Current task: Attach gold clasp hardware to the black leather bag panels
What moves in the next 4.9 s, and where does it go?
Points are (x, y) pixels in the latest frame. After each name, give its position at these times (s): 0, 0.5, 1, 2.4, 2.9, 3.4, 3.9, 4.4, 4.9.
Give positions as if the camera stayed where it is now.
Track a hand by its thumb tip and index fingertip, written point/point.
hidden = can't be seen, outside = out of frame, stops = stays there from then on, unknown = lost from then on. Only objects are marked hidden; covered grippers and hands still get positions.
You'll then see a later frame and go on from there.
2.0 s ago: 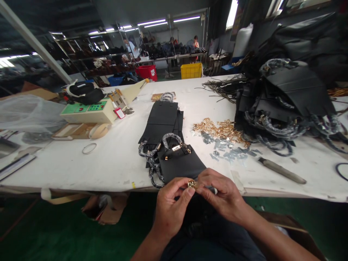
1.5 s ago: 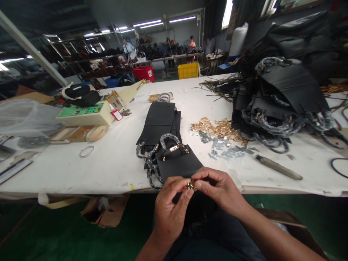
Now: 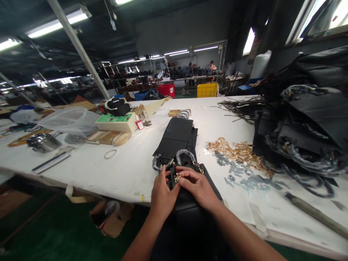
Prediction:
black leather bag panel with handles: (189, 203) (192, 207) (197, 212) (203, 217) (204, 220) (205, 221) (205, 224) (206, 225) (210, 226)
gold clasp: (177, 178) (170, 182) (205, 173) hidden hidden hidden hidden (205, 189) (207, 189)
left hand: (178, 180)/(165, 165) (178, 185)/(170, 170) (181, 191)/(185, 184) unknown
right hand: (179, 178)/(178, 177) (170, 188)/(167, 183) (206, 178)/(202, 174) (204, 183)/(201, 180) (207, 185)/(202, 180) (209, 188)/(205, 187) (205, 189)/(202, 186) (205, 192)/(203, 189) (207, 195)/(205, 190)

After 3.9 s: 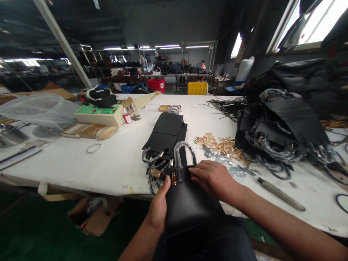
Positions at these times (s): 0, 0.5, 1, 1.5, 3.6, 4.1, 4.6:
black leather bag panel with handles: (192, 204) (193, 204) (195, 203) (196, 204) (63, 141) (109, 155) (120, 149)
left hand: (171, 175)/(183, 171) (172, 177)/(183, 173) (175, 178)/(186, 173) (176, 180)/(185, 174) (80, 131)/(76, 129) (135, 130)/(129, 129) (154, 137)/(151, 135)

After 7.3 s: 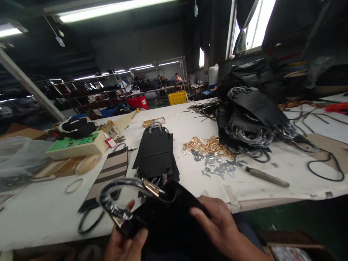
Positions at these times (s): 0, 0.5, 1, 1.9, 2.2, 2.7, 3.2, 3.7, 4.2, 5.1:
black leather bag panel with handles: (171, 225) (180, 193) (202, 196) (206, 208) (203, 212) (207, 210) (206, 212) (206, 215) (206, 215) (207, 210)
small gold fitting: hidden hidden hidden (205, 190) (207, 192) (200, 192) (197, 193) (195, 194) (194, 193) (192, 188)
left hand: (138, 223)/(130, 203) (155, 171)/(150, 166) (186, 183)/(176, 173) (190, 186)/(189, 189) (186, 194)/(186, 189) (190, 190)/(192, 189) (189, 192)/(191, 189) (188, 193)/(189, 190) (189, 192)/(190, 190) (190, 187)/(190, 185)
right hand: (191, 208)/(195, 217) (203, 156)/(195, 161) (212, 153)/(210, 153) (207, 191)/(206, 190) (209, 194)/(210, 193) (198, 194)/(201, 190) (196, 196)/(197, 194) (195, 195)/(194, 195) (195, 194)/(195, 193) (194, 191)/(197, 191)

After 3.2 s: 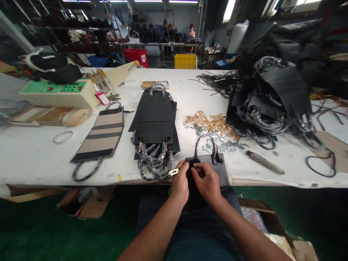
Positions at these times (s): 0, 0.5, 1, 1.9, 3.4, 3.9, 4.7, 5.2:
black leather bag panel with handles: (198, 181) (198, 185) (197, 184) (203, 179) (204, 182) (204, 184) (203, 184) (207, 183)
small gold fitting: (195, 165) (193, 166) (192, 165) (192, 160) (191, 167) (190, 174) (193, 173) hidden
left hand: (187, 163)/(190, 161) (186, 164)/(186, 161) (187, 164)/(187, 162) (189, 159)/(188, 157) (191, 162)/(189, 160) (203, 182)/(204, 162) (222, 160)/(227, 155) (208, 166)/(205, 158)
right hand: (194, 168)/(194, 166) (194, 167)/(192, 166) (193, 166)/(192, 165) (193, 163)/(196, 164) (220, 169)/(218, 164) (214, 168)/(211, 167) (210, 172)/(205, 167) (222, 158)/(217, 157)

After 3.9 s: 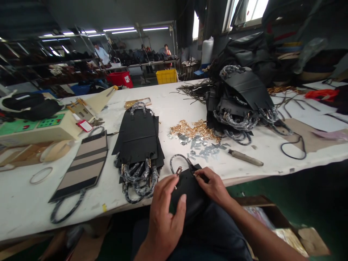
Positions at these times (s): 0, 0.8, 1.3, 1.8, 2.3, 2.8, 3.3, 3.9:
left hand: (182, 195)/(178, 175) (203, 167)/(208, 161) (193, 176)/(190, 167) (197, 178)/(191, 169) (196, 178)/(193, 171) (197, 177)/(195, 173) (197, 176)/(195, 176) (195, 175)/(194, 177)
right hand: (198, 177)/(195, 176) (195, 181)/(189, 177) (203, 165)/(201, 165) (204, 171)/(199, 169) (205, 173)/(201, 172) (204, 173)/(200, 170) (203, 174)/(200, 173) (202, 174)/(201, 174)

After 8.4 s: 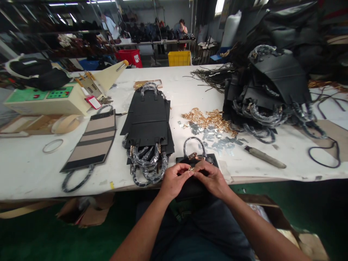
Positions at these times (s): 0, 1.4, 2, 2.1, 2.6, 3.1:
black leather bag panel with handles: (193, 186) (193, 186) (200, 184) (200, 183) (204, 181) (206, 185)
gold clasp: (192, 170) (192, 168) (194, 163) (194, 163) (204, 162) (206, 162)
left hand: (193, 171)/(191, 169) (192, 169)/(191, 166) (188, 169)/(182, 155) (188, 168)/(181, 155) (190, 159)/(180, 150) (192, 162)/(191, 159)
right hand: (194, 173)/(195, 174) (194, 172)/(190, 166) (200, 165)/(197, 163) (199, 163)/(195, 162) (208, 162)/(203, 162) (211, 164)/(206, 160)

